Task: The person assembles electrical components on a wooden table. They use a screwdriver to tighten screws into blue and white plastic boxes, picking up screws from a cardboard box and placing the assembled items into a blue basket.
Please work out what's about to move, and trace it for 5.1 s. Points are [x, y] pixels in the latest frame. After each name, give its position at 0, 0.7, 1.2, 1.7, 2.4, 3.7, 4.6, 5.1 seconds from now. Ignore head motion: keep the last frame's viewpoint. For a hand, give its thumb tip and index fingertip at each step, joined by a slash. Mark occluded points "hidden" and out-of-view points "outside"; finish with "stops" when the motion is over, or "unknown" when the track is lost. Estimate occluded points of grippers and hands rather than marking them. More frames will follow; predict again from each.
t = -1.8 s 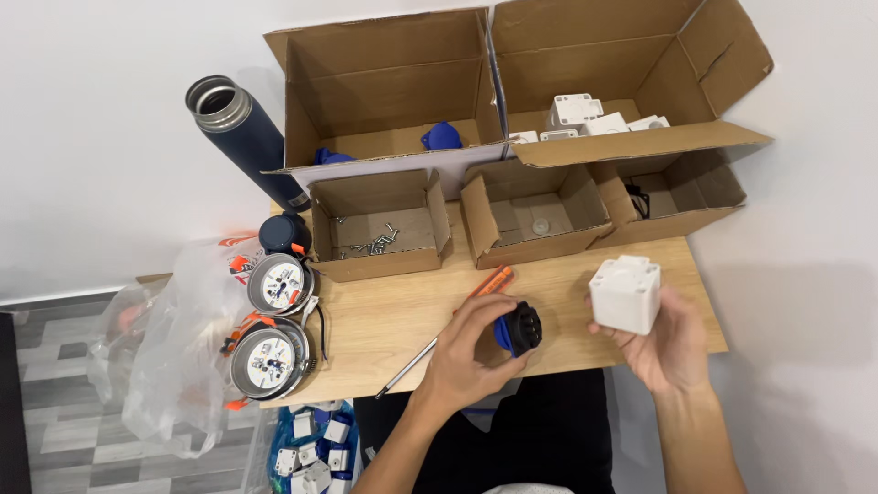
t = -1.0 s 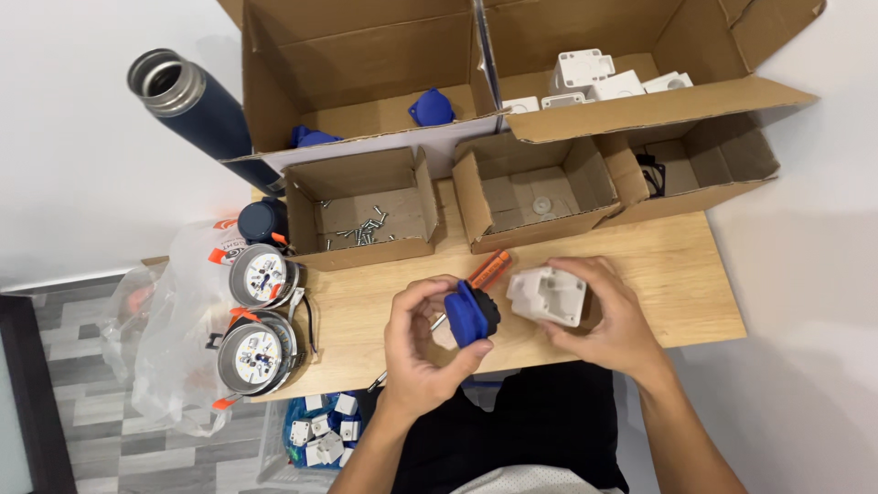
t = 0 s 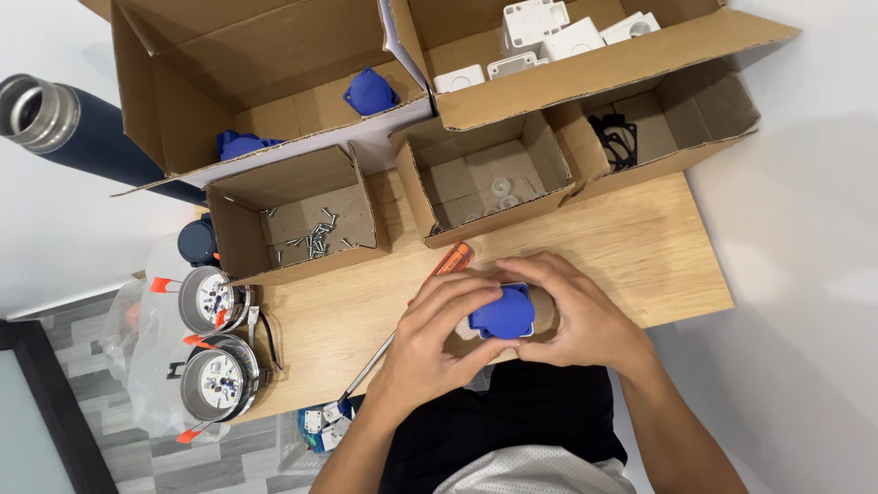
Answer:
white plastic socket box: [502, 316] [507, 315] [500, 325] [490, 333] [490, 321] [493, 308] [490, 303] [502, 298]
small translucent plastic plug: hidden hidden hidden hidden hidden [599, 296] [536, 305] [542, 313]
left hand: [515, 334]/[503, 291] [522, 331]/[514, 291] [513, 343]/[506, 303] [511, 347]/[495, 308] [508, 348]/[496, 304] [512, 345]/[485, 304] [505, 335]/[493, 291] [497, 341]/[496, 323]
right hand: [511, 343]/[494, 255] [508, 345]/[492, 260] [514, 355]/[488, 260] [444, 217]/[455, 224] [492, 195]/[494, 198] [597, 314]/[603, 296] [539, 317]/[534, 303] [542, 323]/[541, 303]

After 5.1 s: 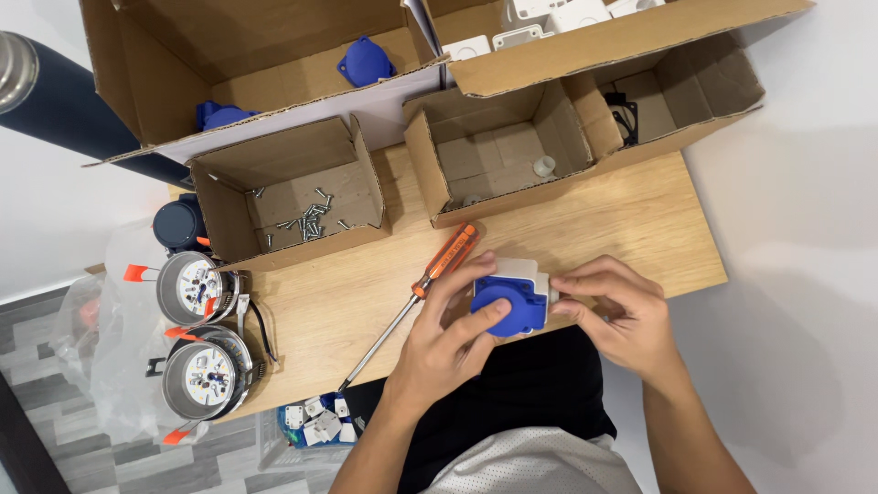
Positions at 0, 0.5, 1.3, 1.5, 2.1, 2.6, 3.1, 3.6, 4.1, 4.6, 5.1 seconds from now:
blue socket cover with black back: [509, 306] [511, 355] [458, 419] [473, 423] [420, 434] [398, 442] [410, 441] [409, 448] [447, 454] [413, 469] [402, 374]
white plastic socket box: [517, 276] [516, 313] [457, 375] [463, 377] [408, 386] [389, 395] [400, 392] [406, 399] [432, 406] [407, 424] [404, 380]
small translucent plastic plug: [553, 291] [553, 322] hidden hidden [484, 358] [478, 367] [471, 376] [465, 386] hidden hidden hidden
orange-handled screwdriver: [413, 301] [413, 301] [413, 301] [413, 301] [413, 301] [413, 301] [413, 301] [413, 301] [413, 301] [422, 304] [466, 237]
left hand: [512, 321]/[514, 301] [500, 362]/[482, 321] [443, 424]/[450, 429] [468, 435]/[468, 443] [410, 443]/[410, 449] [381, 446]/[387, 453] [396, 446]/[403, 451] [400, 455]/[396, 457] [442, 473]/[451, 479] [423, 481]/[398, 478] [428, 398]/[391, 373]
right hand: [552, 301]/[553, 281] [547, 338]/[554, 312] [509, 374]/[506, 349] [524, 349]/[507, 332] [487, 370]/[477, 347] [484, 369]/[476, 339] [492, 342]/[499, 381] [464, 413]/[463, 380] [466, 363]/[479, 387] [459, 287]/[428, 284] [529, 233]/[496, 177]

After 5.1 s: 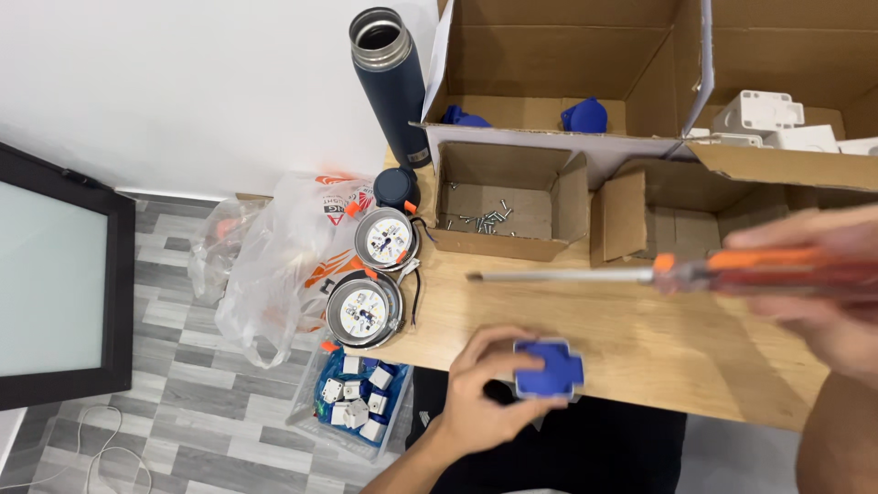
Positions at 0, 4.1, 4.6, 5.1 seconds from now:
blue socket cover with black back: [547, 369] [562, 309] [556, 316] [565, 329]
white plastic socket box: [547, 375] [559, 313] [553, 323] [565, 336]
left hand: [562, 400]/[540, 363] [574, 305]/[564, 272] [591, 349]/[574, 289] [598, 359]/[587, 304]

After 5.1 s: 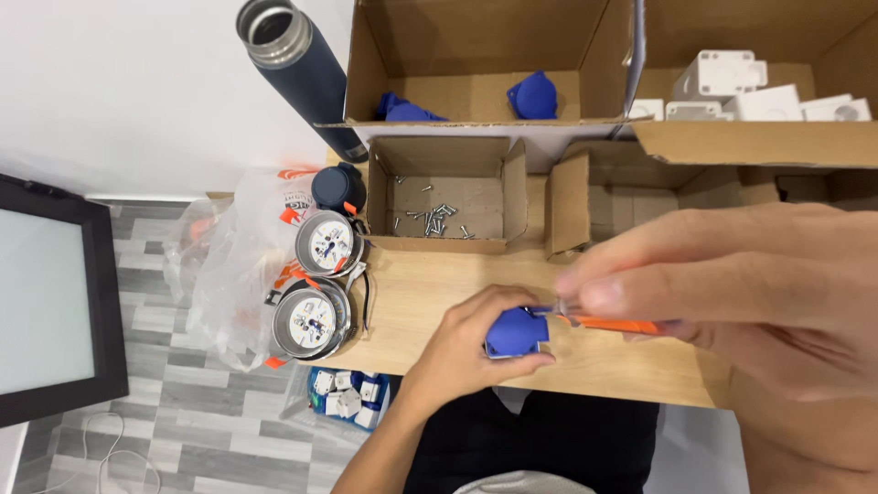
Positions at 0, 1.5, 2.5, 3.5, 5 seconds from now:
blue socket cover with black back: [516, 333] [566, 360] [566, 360] [564, 333] [564, 356]
white plastic socket box: [516, 342] [563, 370] [561, 370] hidden [560, 365]
orange-handled screwdriver: [583, 314] [660, 322] [672, 338] [711, 383] [708, 354]
left hand: [550, 363]/[537, 304] [591, 394]/[581, 324] [594, 392]/[583, 325] [581, 370]/[576, 328] [601, 383]/[585, 321]
right hand: [666, 280]/[609, 293] [574, 347]/[685, 278] [590, 357]/[664, 294] [580, 407]/[642, 343] [750, 346]/[707, 419]

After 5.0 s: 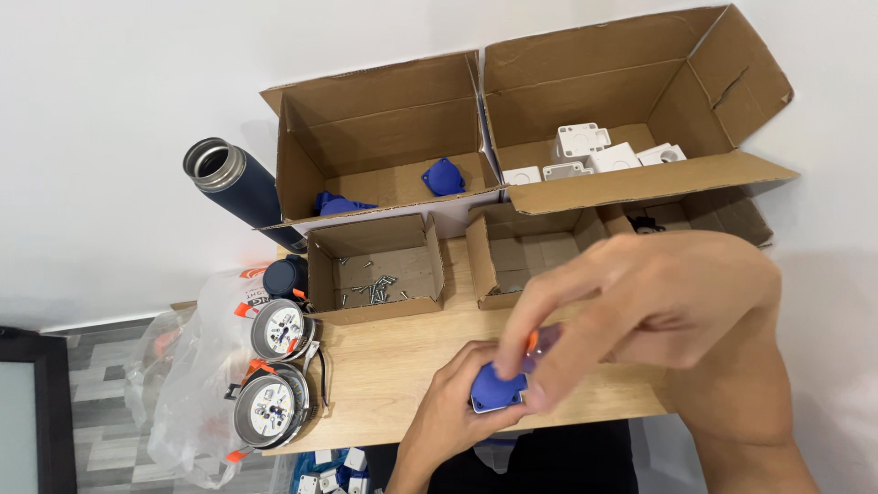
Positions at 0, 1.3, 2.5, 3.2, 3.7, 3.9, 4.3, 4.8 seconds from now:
white plastic socket box: [495, 398] [497, 397] [499, 383] [492, 379] stops
orange-handled screwdriver: [535, 346] [543, 372] [529, 229] [400, 247] [531, 152] [655, 116] [651, 119] [661, 110]
small silver screw: hidden hidden hidden hidden [359, 202] [409, 162] [384, 167] [366, 165]
left hand: [532, 407]/[512, 354] [533, 400]/[512, 355] [527, 382]/[491, 345] [394, 371]/[358, 324] [254, 201]/[234, 174] [364, 180]/[310, 125] [368, 189]/[350, 160] [363, 172]/[350, 174]
right hand: [565, 334]/[537, 393] [529, 377]/[500, 368] [590, 251]/[577, 222] [424, 261]/[412, 230] [608, 149]/[628, 102] [788, 137]/[735, 98] [841, 102]/[798, 66] [857, 101]/outside

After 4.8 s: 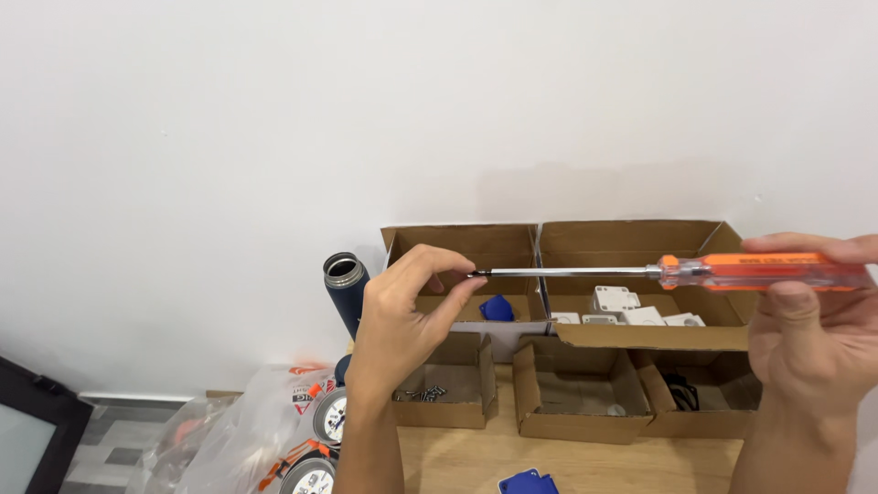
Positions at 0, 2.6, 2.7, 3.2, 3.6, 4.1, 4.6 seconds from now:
blue socket cover with black back: [528, 486] [528, 486] [528, 486] [528, 486] [543, 477] [562, 465] [555, 463]
white plastic socket box: [521, 489] [521, 489] [521, 489] [521, 489] [540, 481] [563, 471] [551, 468]
orange-handled screwdriver: [665, 272] hidden hidden [622, 432] [639, 469] [629, 402] [619, 428]
small silver screw: [472, 274] hidden hidden [559, 431] [562, 429] [565, 426] [568, 424]
left hand: [476, 276]/[470, 275] [512, 369]/[504, 333] [522, 370]/[512, 340] [552, 421]/[531, 401] outside/[571, 470] [588, 473]/[590, 458] outside/[587, 451]

